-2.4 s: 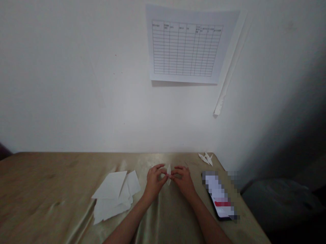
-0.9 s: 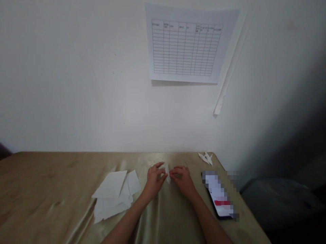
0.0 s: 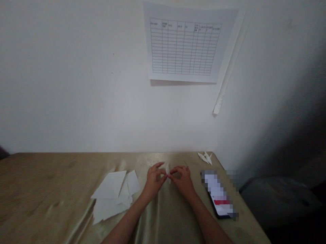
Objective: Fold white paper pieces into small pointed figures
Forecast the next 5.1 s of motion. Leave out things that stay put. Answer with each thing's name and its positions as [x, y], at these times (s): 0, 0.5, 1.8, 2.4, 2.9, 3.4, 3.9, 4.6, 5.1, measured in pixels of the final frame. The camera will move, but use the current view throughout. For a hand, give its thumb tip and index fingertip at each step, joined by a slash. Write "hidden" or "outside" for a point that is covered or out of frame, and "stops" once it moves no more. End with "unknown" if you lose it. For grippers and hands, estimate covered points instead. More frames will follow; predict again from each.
right hand: [169, 175]/[170, 174] [170, 175]/[170, 174] [171, 176]/[169, 174] [171, 178]/[170, 173] [170, 182]/[169, 178] [171, 185]/[169, 178] [171, 181]/[170, 179] stops

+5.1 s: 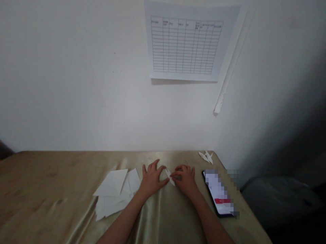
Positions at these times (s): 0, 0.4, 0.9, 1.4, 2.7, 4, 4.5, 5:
left hand: [167, 179]/[166, 167] [166, 177]/[169, 172] [167, 176]/[169, 172] [167, 175]/[169, 171] [161, 173]/[161, 171] [168, 183]/[172, 174] [169, 177]/[169, 168] [166, 174]/[167, 169]

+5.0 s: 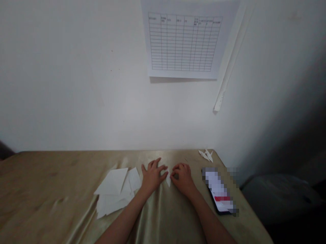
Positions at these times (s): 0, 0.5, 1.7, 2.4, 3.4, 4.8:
left hand: [166, 173]/[167, 168] [168, 178]/[166, 168] [168, 189]/[167, 168] [165, 183]/[166, 173] [165, 177]/[167, 176] [165, 176]/[166, 177]

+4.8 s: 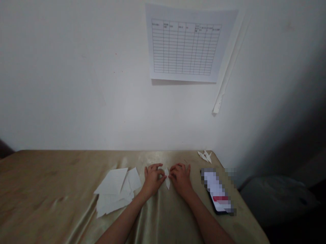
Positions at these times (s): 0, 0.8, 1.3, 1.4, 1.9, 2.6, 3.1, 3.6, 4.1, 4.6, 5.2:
narrow folded white paper piece: [168, 178] [167, 178] [167, 178] [167, 178] [167, 180] [167, 179] [168, 179] [166, 177] [168, 172] [172, 172] [169, 173]
left hand: [164, 177]/[165, 178] [164, 178]/[164, 178] [164, 177]/[165, 176] [164, 178]/[166, 176] [165, 177]/[167, 171] [164, 177]/[165, 167] [165, 178]/[168, 173] [162, 176]/[164, 174] [164, 173]/[165, 171] [162, 172]/[164, 169] [165, 174]/[167, 171]
right hand: [171, 175]/[169, 177] [169, 176]/[169, 178] [168, 176]/[169, 176] [168, 176]/[169, 176] [169, 175]/[169, 174] [169, 177]/[167, 169] [171, 175]/[172, 172] [170, 176]/[169, 174] [171, 174]/[170, 174] [174, 174]/[173, 174] [169, 176]/[168, 177]

